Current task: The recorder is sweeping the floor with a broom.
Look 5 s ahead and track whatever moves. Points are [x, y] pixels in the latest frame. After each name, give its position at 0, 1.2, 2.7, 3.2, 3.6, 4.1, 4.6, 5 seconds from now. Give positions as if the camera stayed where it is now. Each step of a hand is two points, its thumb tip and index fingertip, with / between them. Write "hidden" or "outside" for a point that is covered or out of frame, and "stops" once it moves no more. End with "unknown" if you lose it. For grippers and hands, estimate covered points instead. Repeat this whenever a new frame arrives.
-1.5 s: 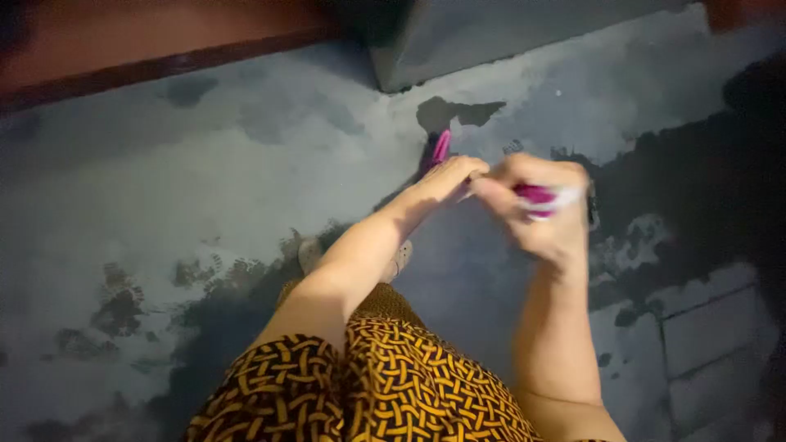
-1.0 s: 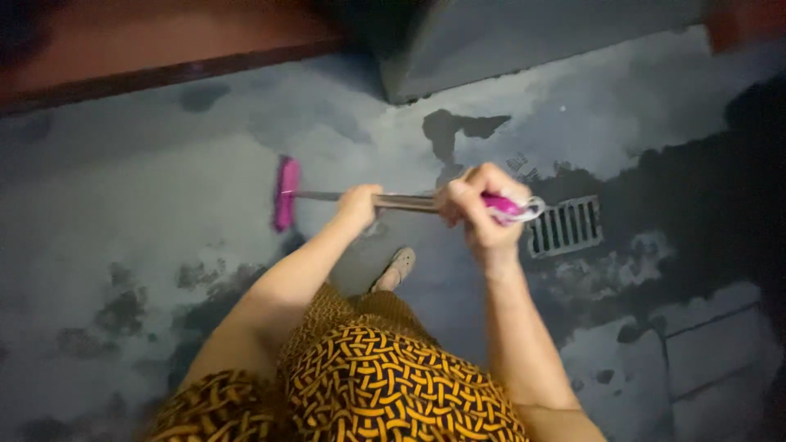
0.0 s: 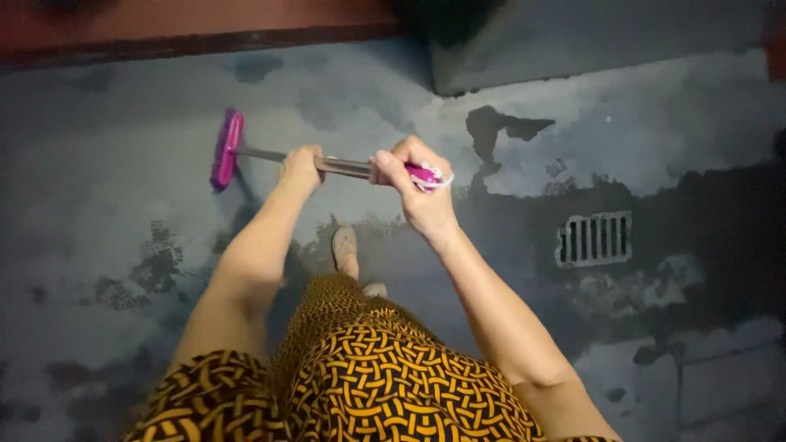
pink broom with metal handle: [324, 163] [328, 189] [289, 155] [295, 163] [302, 154] [300, 147] stops
left hand: [330, 162]/[321, 164] [330, 190]/[331, 190] [307, 146]/[306, 149] [316, 152]/[314, 152] [328, 151]/[329, 142] [329, 144]/[332, 136] [333, 137]/[332, 129] [333, 140]/[337, 133]
right hand: [386, 159]/[394, 174] [389, 169]/[406, 186] [288, 124]/[315, 141] [276, 148]/[306, 153] [281, 137]/[308, 146] [281, 123]/[308, 135] [290, 116]/[313, 129] [301, 118]/[325, 128]

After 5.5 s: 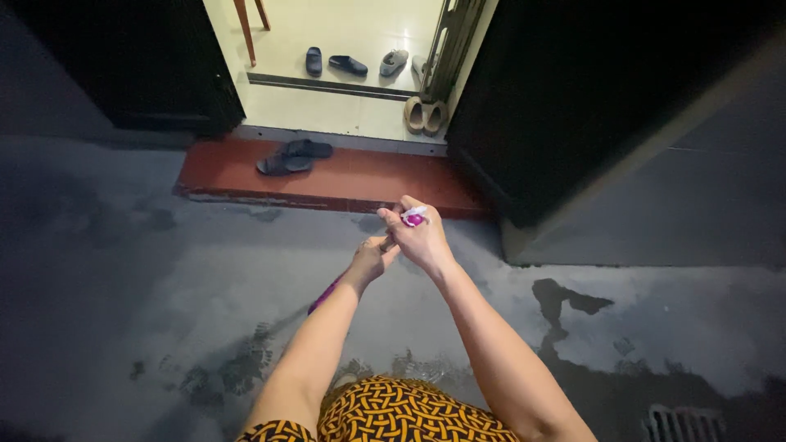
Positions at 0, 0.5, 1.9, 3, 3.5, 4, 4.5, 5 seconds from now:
pink broom with metal handle: [384, 246] [365, 235] [385, 242] [327, 247] [426, 235] [410, 245] [474, 252] [465, 254]
left hand: [399, 244]/[396, 248] [379, 237]/[376, 245] [406, 231]/[400, 243] [338, 241]/[335, 240] [430, 248]/[427, 246] [417, 248]/[407, 264] [471, 268]/[469, 267] [473, 259]/[475, 266]
right hand: [380, 210]/[393, 223] [355, 199]/[367, 207] [387, 198]/[402, 216] [349, 251]/[353, 252] [446, 223]/[452, 236] [441, 236]/[447, 249] [505, 230]/[513, 239] [478, 234]/[485, 247]

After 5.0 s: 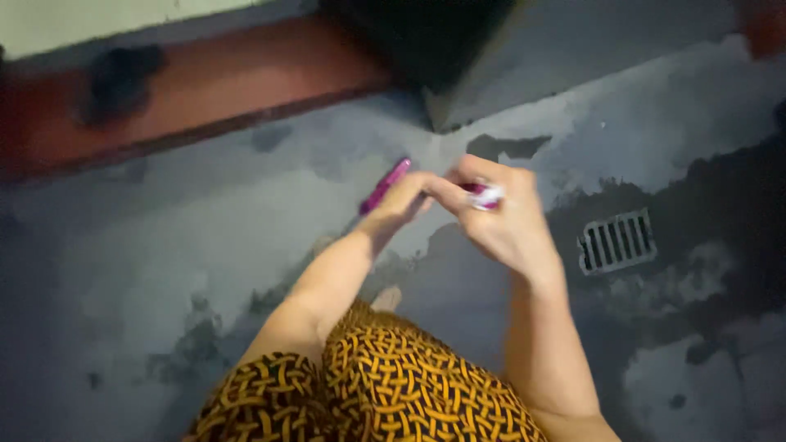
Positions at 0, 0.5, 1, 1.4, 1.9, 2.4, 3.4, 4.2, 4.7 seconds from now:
pink broom with metal handle: [424, 190] [389, 133] [401, 131] [455, 145] [467, 156] [392, 189] [452, 220] [385, 190] [503, 201]
left hand: [435, 182]/[440, 188] [379, 131]/[379, 130] [399, 122]/[392, 129] [454, 148]/[441, 147] [454, 164]/[460, 161] [382, 190]/[387, 189] [443, 216]/[452, 226] [382, 193]/[371, 197] [493, 209]/[491, 211]
right hand: [430, 182]/[443, 194] [470, 149]/[469, 154] [449, 156]/[449, 169] [544, 169]/[538, 188] [542, 163]/[540, 183] [469, 176]/[473, 193] [525, 206]/[540, 240] [470, 190]/[469, 213] [669, 199]/[656, 241]

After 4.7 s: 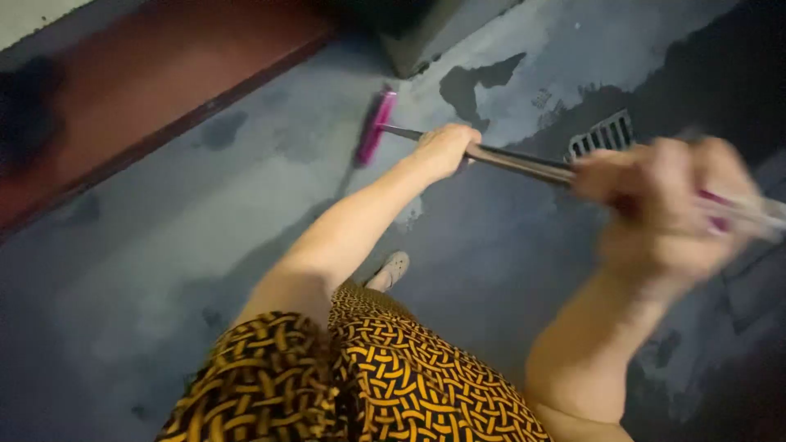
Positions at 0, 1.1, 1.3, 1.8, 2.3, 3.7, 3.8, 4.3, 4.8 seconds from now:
pink broom with metal handle: [474, 151] [423, 131] [435, 157] [392, 164] [472, 181] [482, 230] [512, 223] [320, 183] [405, 181]
left hand: [471, 152]/[469, 155] [409, 132]/[415, 125] [424, 158]/[425, 158] [381, 162]/[388, 158] [474, 195]/[455, 181] [500, 210]/[500, 225] [517, 206]/[509, 225] [328, 173]/[313, 178] [408, 169]/[408, 174]
right hand: [673, 146]/[655, 201] [562, 143]/[542, 189] [583, 146]/[575, 182] [470, 136]/[483, 180] [670, 172]/[656, 222] [484, 236]/[513, 259] [541, 220]/[561, 265] [406, 185]/[405, 205] [486, 177]/[503, 223]

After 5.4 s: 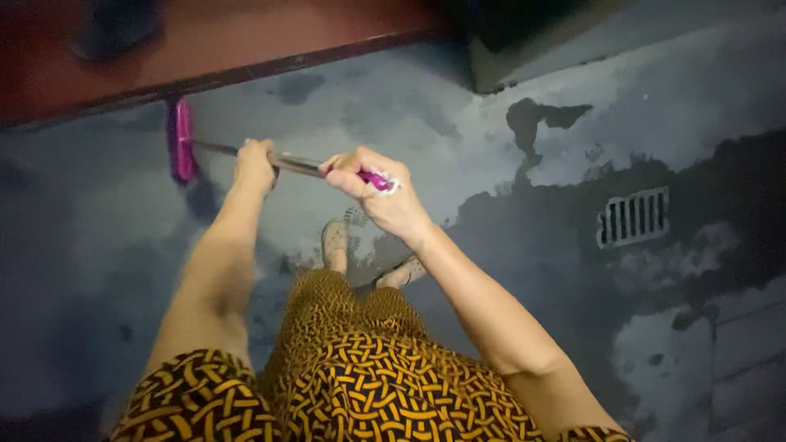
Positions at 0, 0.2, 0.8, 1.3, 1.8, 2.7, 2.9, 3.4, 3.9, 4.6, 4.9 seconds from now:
pink broom with metal handle: [278, 160] [363, 133] [433, 153] [441, 131] [529, 127] [524, 158] [427, 140] [523, 171] [352, 165] [471, 155] [497, 157]
left hand: [271, 157]/[272, 155] [354, 127]/[353, 129] [418, 164]/[424, 154] [438, 129]/[436, 132] [515, 134]/[520, 135] [509, 166]/[507, 168] [424, 139]/[420, 140] [529, 180]/[504, 188] [357, 160]/[347, 168] [469, 160]/[465, 162] [501, 168]/[498, 162]
right hand: [331, 178]/[340, 185] [449, 132]/[445, 155] [602, 181]/[600, 200] [562, 131]/[543, 154] [677, 151]/[644, 179] [730, 158]/[698, 203] [545, 138]/[541, 166] [679, 147]/[656, 208] [448, 170]/[447, 193] [550, 128]/[557, 180] [616, 151]/[605, 185]

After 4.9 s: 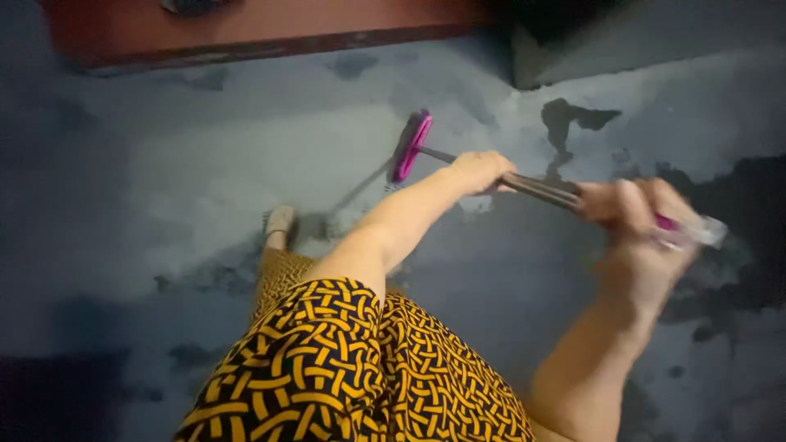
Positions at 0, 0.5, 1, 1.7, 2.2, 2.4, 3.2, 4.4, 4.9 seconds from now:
pink broom with metal handle: [508, 179] [293, 159] [402, 145] [413, 180] [510, 217] [514, 212] [540, 260] [548, 333] [480, 192]
left hand: [510, 191]/[509, 184] [287, 163]/[291, 159] [405, 131]/[403, 148] [392, 192]/[398, 190] [495, 232]/[493, 240] [484, 229]/[489, 232] [497, 275]/[516, 285] [490, 341]/[499, 345] [448, 185]/[454, 187]
right hand: [626, 185]/[613, 217] [371, 139]/[366, 156] [494, 152]/[478, 171] [535, 189]/[527, 213] [567, 205]/[562, 236] [627, 205]/[617, 232] [629, 240]/[607, 264] [684, 399]/[660, 409] [543, 234]/[528, 235]

